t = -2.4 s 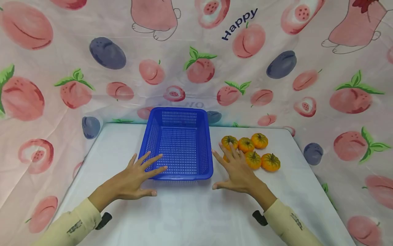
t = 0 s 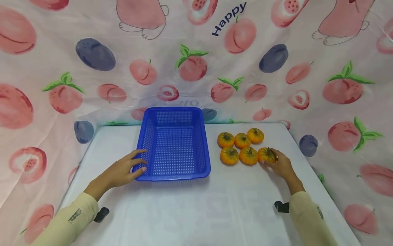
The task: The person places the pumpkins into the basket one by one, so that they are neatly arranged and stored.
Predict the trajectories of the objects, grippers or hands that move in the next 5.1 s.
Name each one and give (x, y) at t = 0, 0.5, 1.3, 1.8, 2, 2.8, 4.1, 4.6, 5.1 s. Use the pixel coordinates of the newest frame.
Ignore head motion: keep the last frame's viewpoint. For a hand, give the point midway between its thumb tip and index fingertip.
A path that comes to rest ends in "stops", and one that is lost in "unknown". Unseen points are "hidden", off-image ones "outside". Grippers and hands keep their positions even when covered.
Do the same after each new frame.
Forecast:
small orange pumpkin: (267, 156) (270, 154) (255, 138) (237, 135) (230, 133) (200, 122) (172, 127) (171, 131) (165, 130)
right hand: (267, 155) (271, 153) (255, 137) (238, 134) (230, 132) (200, 121) (175, 126) (173, 130) (169, 129)

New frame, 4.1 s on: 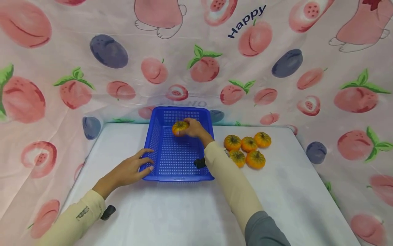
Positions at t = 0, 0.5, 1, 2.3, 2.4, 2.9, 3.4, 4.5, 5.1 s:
small orange pumpkin: (181, 128) (178, 132) (173, 130) stops
right hand: (182, 127) (180, 130) (176, 129) (178, 119) (180, 117) (203, 114) (232, 127) (256, 155) (255, 158)

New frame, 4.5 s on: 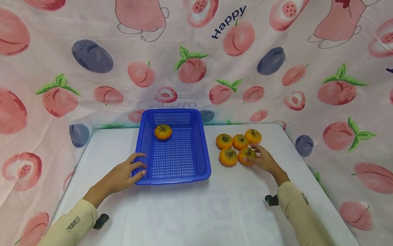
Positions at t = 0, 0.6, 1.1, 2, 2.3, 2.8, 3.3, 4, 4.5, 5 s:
small orange pumpkin: (247, 156) (247, 156) (248, 156) (252, 151) (250, 148) (244, 144) (237, 141) (222, 139) (212, 138) (199, 136)
right hand: (247, 152) (247, 155) (247, 155) (252, 150) (250, 147) (245, 142) (236, 140) (221, 136) (211, 136) (199, 134)

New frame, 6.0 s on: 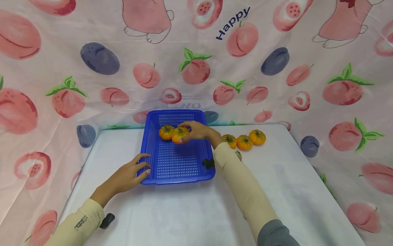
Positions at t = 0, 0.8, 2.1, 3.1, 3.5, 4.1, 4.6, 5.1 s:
small orange pumpkin: (181, 135) (172, 141) (170, 146) stops
right hand: (180, 134) (174, 139) (171, 145) (169, 145) (169, 145) (174, 129) (200, 129) (227, 139)

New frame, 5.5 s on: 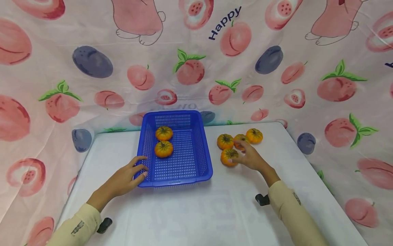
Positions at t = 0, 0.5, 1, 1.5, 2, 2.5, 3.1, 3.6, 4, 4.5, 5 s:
small orange pumpkin: (230, 157) (230, 157) (230, 157) (233, 154) (235, 148) (233, 142) (224, 135) (215, 131) (208, 127) (198, 127) (187, 127)
right hand: (232, 150) (231, 156) (232, 156) (235, 153) (237, 147) (235, 141) (225, 133) (217, 129) (210, 126) (200, 125) (189, 126)

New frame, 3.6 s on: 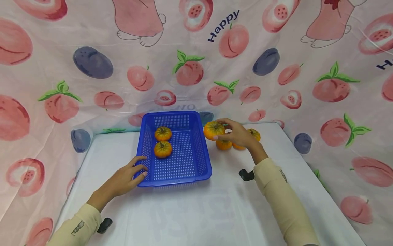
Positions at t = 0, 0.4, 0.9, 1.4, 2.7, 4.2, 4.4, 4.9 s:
small orange pumpkin: (214, 131) (208, 127) (198, 127) (186, 127) (177, 136) (167, 146) (165, 147) (161, 148)
right hand: (216, 129) (209, 126) (199, 125) (188, 126) (179, 135) (171, 144) (170, 145) (166, 146)

